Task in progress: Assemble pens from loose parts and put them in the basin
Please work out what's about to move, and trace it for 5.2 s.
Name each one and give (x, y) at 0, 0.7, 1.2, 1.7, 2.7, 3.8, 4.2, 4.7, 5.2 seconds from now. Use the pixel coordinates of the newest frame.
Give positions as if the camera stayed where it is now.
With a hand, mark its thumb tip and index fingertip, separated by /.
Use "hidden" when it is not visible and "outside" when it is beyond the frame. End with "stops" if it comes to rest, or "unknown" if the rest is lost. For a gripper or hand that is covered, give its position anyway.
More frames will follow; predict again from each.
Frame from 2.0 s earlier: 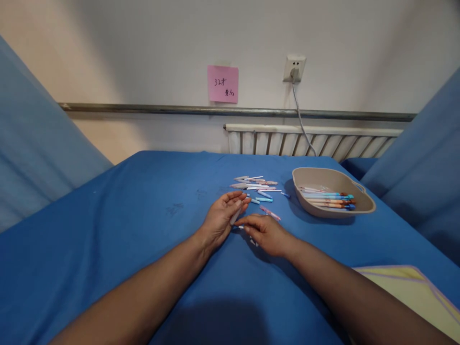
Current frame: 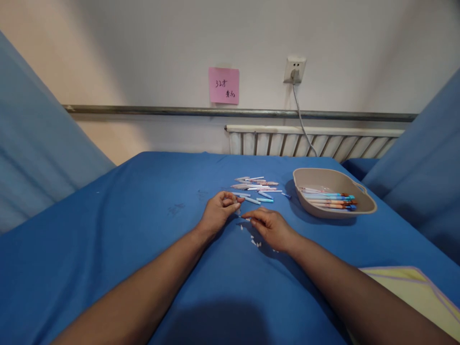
pale pink pen grip section: (238, 208) (236, 209) (235, 208) (235, 209) (239, 206) (240, 204) (243, 206) (246, 209) (255, 216)
white pen refill: (248, 219) (250, 213) (251, 213) (251, 213) (251, 211) (252, 211) (252, 211) (252, 214) (265, 224)
left hand: (242, 206)/(235, 201) (244, 204)/(237, 197) (241, 208)/(236, 205) (241, 209)/(242, 206) (240, 202)/(232, 200) (239, 200)/(235, 200) (242, 202)/(237, 203) (247, 209)/(242, 206) (257, 217)/(251, 212)
right hand: (252, 221)/(240, 218) (255, 216)/(245, 211) (255, 216)/(245, 212) (255, 215)/(246, 210) (255, 214)/(246, 208) (255, 215)/(247, 208) (255, 215)/(251, 211) (255, 214)/(254, 211) (269, 197)/(259, 205)

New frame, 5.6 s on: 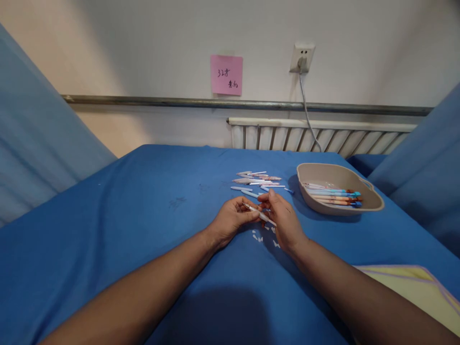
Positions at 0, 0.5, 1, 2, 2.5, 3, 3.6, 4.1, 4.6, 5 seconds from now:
pale pink pen grip section: (256, 212) (254, 210) (252, 214) (234, 199) (235, 198) (238, 202) (251, 217) (253, 220) (246, 200) (238, 193)
white pen refill: (268, 219) (270, 218) (270, 216) (263, 200) (257, 202) (257, 205) (264, 220) (269, 221) (251, 190) (241, 182)
left hand: (261, 214)/(255, 210) (257, 211)/(252, 208) (256, 214)/(256, 215) (243, 203)/(240, 195) (245, 201)/(241, 197) (246, 205)/(243, 200) (262, 223)/(258, 208) (262, 227)/(267, 219) (252, 204)/(253, 200) (244, 196)/(243, 192)
right hand: (272, 191)/(260, 200) (272, 188)/(264, 198) (270, 187)/(265, 197) (265, 202)/(266, 208) (261, 205)/(262, 207) (261, 207)/(261, 210) (267, 194)/(256, 202) (277, 186)/(258, 198) (288, 176)/(279, 182) (276, 207)/(275, 205)

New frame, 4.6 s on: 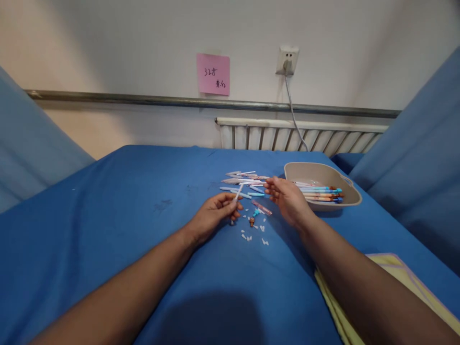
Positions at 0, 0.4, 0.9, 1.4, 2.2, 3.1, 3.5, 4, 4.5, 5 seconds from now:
pale pink pen grip section: (234, 201) (227, 194) (225, 201) (231, 198) (225, 200) (232, 204) (230, 206) (234, 206) stops
white pen refill: (239, 192) (230, 184) (228, 186) (239, 191) (231, 185) (241, 199) hidden hidden hidden hidden
pink patterned pen barrel: (262, 208) (260, 206) (260, 199) (260, 188) (260, 197) (257, 195) (250, 201) (252, 201) stops
left hand: (240, 205)/(241, 202) (232, 198)/(232, 193) (229, 197)/(234, 193) (234, 201)/(234, 198) (228, 196)/(231, 197) (238, 207)/(239, 204) (239, 209)/(241, 205) (240, 208)/(239, 205) (239, 208)/(235, 206) (239, 208)/(239, 206)
right hand: (275, 176)/(267, 183) (265, 208)/(264, 205) (262, 201)/(264, 200) (269, 185)/(268, 190) (266, 189)/(265, 195) (264, 189)/(263, 193) (254, 201)/(253, 202) (254, 204)/(252, 202) (256, 202)/(254, 201) (257, 200)/(256, 200)

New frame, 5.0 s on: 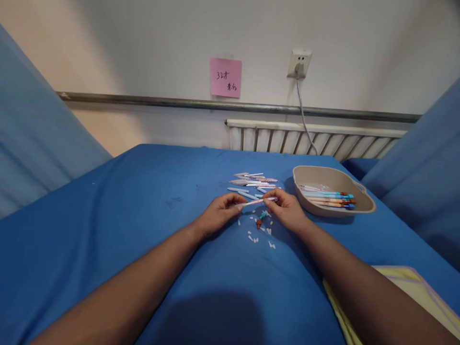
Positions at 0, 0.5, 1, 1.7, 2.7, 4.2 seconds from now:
pink patterned pen barrel: (262, 200) (260, 203) (255, 207) stops
right hand: (264, 201)/(263, 201) (260, 205)/(259, 204) (260, 203)/(262, 211) (261, 203)/(260, 206) (258, 209)/(258, 213) (259, 210)/(257, 210)

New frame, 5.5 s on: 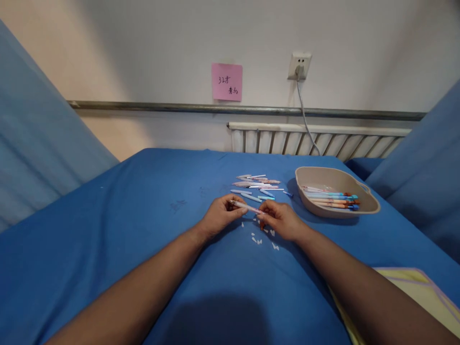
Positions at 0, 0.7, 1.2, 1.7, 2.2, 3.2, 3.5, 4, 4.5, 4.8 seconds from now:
pale pink pen grip section: (239, 204) (239, 205) (286, 176) (311, 186) (310, 187) (314, 189) stops
pink patterned pen barrel: (255, 211) (260, 206) (306, 179) (326, 187) (324, 188) (333, 190) stops
white pen refill: (272, 189) (272, 189) (272, 189) (272, 189) (272, 189) (272, 189) (265, 187) (267, 197) (257, 204) (258, 204)
left hand: (250, 211)/(245, 208) (247, 210)/(244, 208) (252, 209)/(249, 205) (241, 199)/(240, 196) (230, 193)/(228, 192) (221, 186)/(220, 186) (234, 199)/(234, 197) (245, 210)/(243, 212) (243, 201)/(241, 199) (245, 204)/(243, 202)
right hand: (258, 217)/(259, 217) (261, 208)/(259, 205) (302, 182)/(298, 180) (330, 188)/(323, 187) (333, 189)/(323, 183) (277, 191)/(274, 190) (273, 192)/(268, 189) (270, 203)/(266, 207) (264, 209)/(259, 209) (265, 209)/(260, 209)

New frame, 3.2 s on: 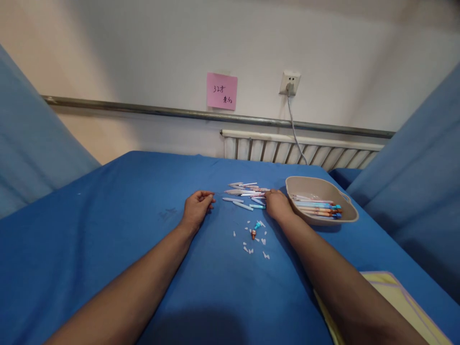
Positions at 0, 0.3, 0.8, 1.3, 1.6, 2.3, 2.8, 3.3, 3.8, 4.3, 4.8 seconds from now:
white pen refill: (260, 196) (258, 197) (261, 208) (252, 215) (252, 215) (249, 220) (249, 228) (258, 209) (258, 208) (257, 209) (258, 212)
left hand: (214, 196)/(213, 195) (228, 209)/(228, 207) (238, 220)/(236, 222) (237, 212)/(234, 209) (239, 214)/(237, 212) (242, 220)/(240, 218) (248, 228)/(243, 225) (239, 211)/(244, 204) (239, 212)/(240, 211) (234, 213)/(240, 213) (238, 210)/(240, 207)
right hand: (270, 200)/(266, 199) (266, 202)/(261, 198) (263, 213)/(259, 217) (257, 219)/(252, 219) (258, 219)/(253, 219) (256, 222)/(251, 224) (251, 234)/(239, 219) (260, 216)/(252, 206) (262, 214)/(255, 204) (260, 215)/(254, 207) (259, 216)/(252, 207)

